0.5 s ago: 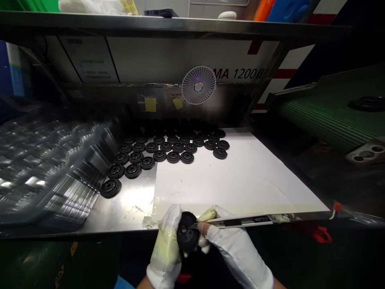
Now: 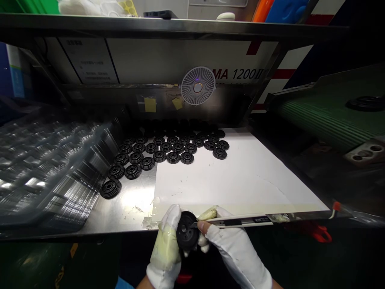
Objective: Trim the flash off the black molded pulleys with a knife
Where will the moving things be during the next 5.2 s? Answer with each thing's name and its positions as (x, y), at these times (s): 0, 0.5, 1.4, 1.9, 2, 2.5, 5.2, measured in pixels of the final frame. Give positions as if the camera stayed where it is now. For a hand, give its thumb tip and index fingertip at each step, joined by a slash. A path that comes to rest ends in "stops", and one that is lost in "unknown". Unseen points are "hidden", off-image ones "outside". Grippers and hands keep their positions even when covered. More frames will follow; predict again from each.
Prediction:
utility knife: (232, 222) (233, 213) (228, 221) (228, 217) (227, 215) (228, 221) (217, 221)
black molded pulley: (188, 225) (189, 219) (187, 223) (189, 228) (192, 230) (194, 233) (127, 186)
black molded pulley: (365, 104) (365, 104) (365, 104) (365, 104) (365, 104) (365, 104) (191, 251)
right hand: (200, 218)/(203, 241) (213, 212)/(215, 226) (208, 217)/(213, 229) (209, 217)/(218, 241) (209, 215)/(217, 239) (209, 237)/(215, 245) (215, 220)/(213, 231)

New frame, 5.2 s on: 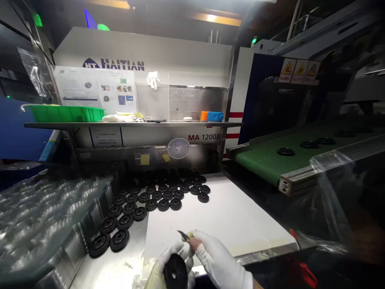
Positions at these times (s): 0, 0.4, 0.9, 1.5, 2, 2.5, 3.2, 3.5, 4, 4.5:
utility knife: (192, 243) (231, 281) (220, 282) (202, 273) (191, 258) (189, 254) (188, 261) (186, 267) (186, 269) (189, 263)
black molded pulley: (176, 271) outside (188, 280) (184, 282) (177, 240) (175, 240) (174, 246) (172, 244) (172, 245) (174, 247)
left hand: (179, 250)/(180, 240) (178, 264)/(174, 250) (175, 253)/(174, 243) (177, 256)/(173, 244) (172, 227)/(171, 224) (169, 231)/(170, 221) (169, 235)/(171, 225) (166, 229)/(165, 228) (165, 232)/(164, 230) (167, 231)/(167, 230)
right hand: (191, 241)/(191, 254) (226, 278)/outside (215, 278)/outside (199, 269)/(201, 283) (188, 254)/(187, 265) (187, 252)/(186, 260) (186, 257)/(184, 265) (183, 262)/(184, 275) (185, 265)/(185, 277) (187, 261)/(186, 270)

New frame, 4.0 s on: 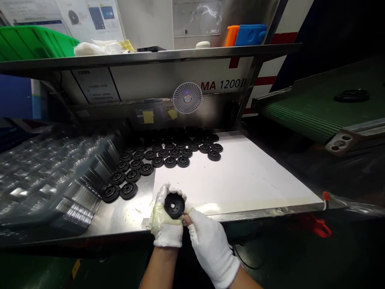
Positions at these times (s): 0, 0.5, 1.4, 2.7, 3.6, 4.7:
utility knife: (192, 220) (195, 215) (192, 223) (190, 221) (196, 233) (223, 214)
black molded pulley: (174, 205) (177, 206) (176, 205) (174, 206) (168, 207) (174, 218)
left hand: (169, 188)/(168, 186) (171, 188)/(172, 187) (172, 189)/(172, 187) (169, 192)/(172, 185) (163, 192)/(163, 187) (168, 201)/(176, 191)
right hand: (190, 217)/(190, 226) (193, 214)/(192, 220) (189, 219)/(190, 228) (188, 218)/(185, 223) (183, 232)/(194, 242) (207, 211)/(203, 204)

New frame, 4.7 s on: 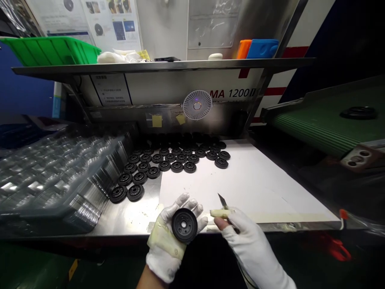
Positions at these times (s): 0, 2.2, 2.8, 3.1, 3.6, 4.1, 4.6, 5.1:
utility knife: (234, 225) (214, 196) (209, 217) (208, 223) (207, 222) (199, 230) (197, 231) (195, 234)
black molded pulley: (184, 225) (152, 185) stops
black molded pulley: (359, 112) (194, 215) (188, 218) (188, 216) (186, 217) (184, 212) stops
left hand: (177, 206)/(184, 196) (190, 195)/(194, 195) (188, 197)/(187, 195) (187, 196)/(185, 197) (183, 199)/(183, 190) (179, 196)/(178, 190) (179, 195)/(178, 191) (178, 196)/(176, 193)
right hand: (217, 220)/(212, 212) (213, 199)/(205, 195) (206, 215)/(203, 221) (205, 221)/(203, 229) (204, 221)/(203, 230) (196, 226)/(194, 235) (195, 227)/(193, 234) (194, 230)/(193, 240)

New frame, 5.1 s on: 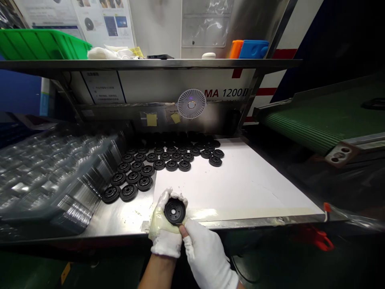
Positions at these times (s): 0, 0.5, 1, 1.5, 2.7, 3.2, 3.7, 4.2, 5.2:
utility knife: (188, 230) (193, 224) (196, 221) (194, 224) (195, 223) (195, 225) (194, 227) (193, 229) (200, 230)
left hand: (171, 193)/(169, 191) (171, 195)/(170, 193) (171, 194)/(170, 192) (172, 197)/(175, 189) (171, 194)/(170, 192) (173, 197)/(176, 190) (172, 199)/(177, 191) (171, 196)/(171, 193) (168, 199)/(167, 193)
right hand: (187, 226)/(186, 236) (191, 221)/(189, 228) (193, 221)/(193, 231) (191, 223)/(190, 231) (191, 223)/(190, 232) (191, 224)/(190, 232) (191, 226)/(191, 234) (189, 227)/(189, 238) (186, 240)/(198, 234)

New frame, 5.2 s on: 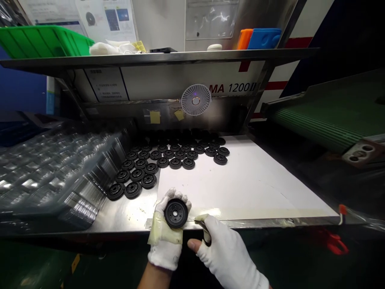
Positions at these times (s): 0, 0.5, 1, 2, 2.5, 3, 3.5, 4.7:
utility knife: (205, 230) (222, 238) (246, 254) (228, 227) (228, 230) (227, 231) (229, 232) (235, 227)
black molded pulley: (176, 213) (180, 215) (179, 220) (185, 235) (187, 240) (188, 241) (188, 241) (185, 230)
left hand: (172, 197)/(171, 192) (169, 201)/(176, 191) (169, 204)/(183, 200) (180, 210)/(201, 229) (180, 214)/(202, 234) (180, 218)/(197, 234) (181, 216)/(197, 238) (195, 234)/(193, 220)
right hand: (191, 239)/(203, 233) (217, 230)/(214, 238) (246, 248)/(230, 232) (204, 226)/(207, 252) (203, 227)/(205, 258) (203, 230)/(207, 262) (206, 230)/(208, 261) (217, 219)/(227, 246)

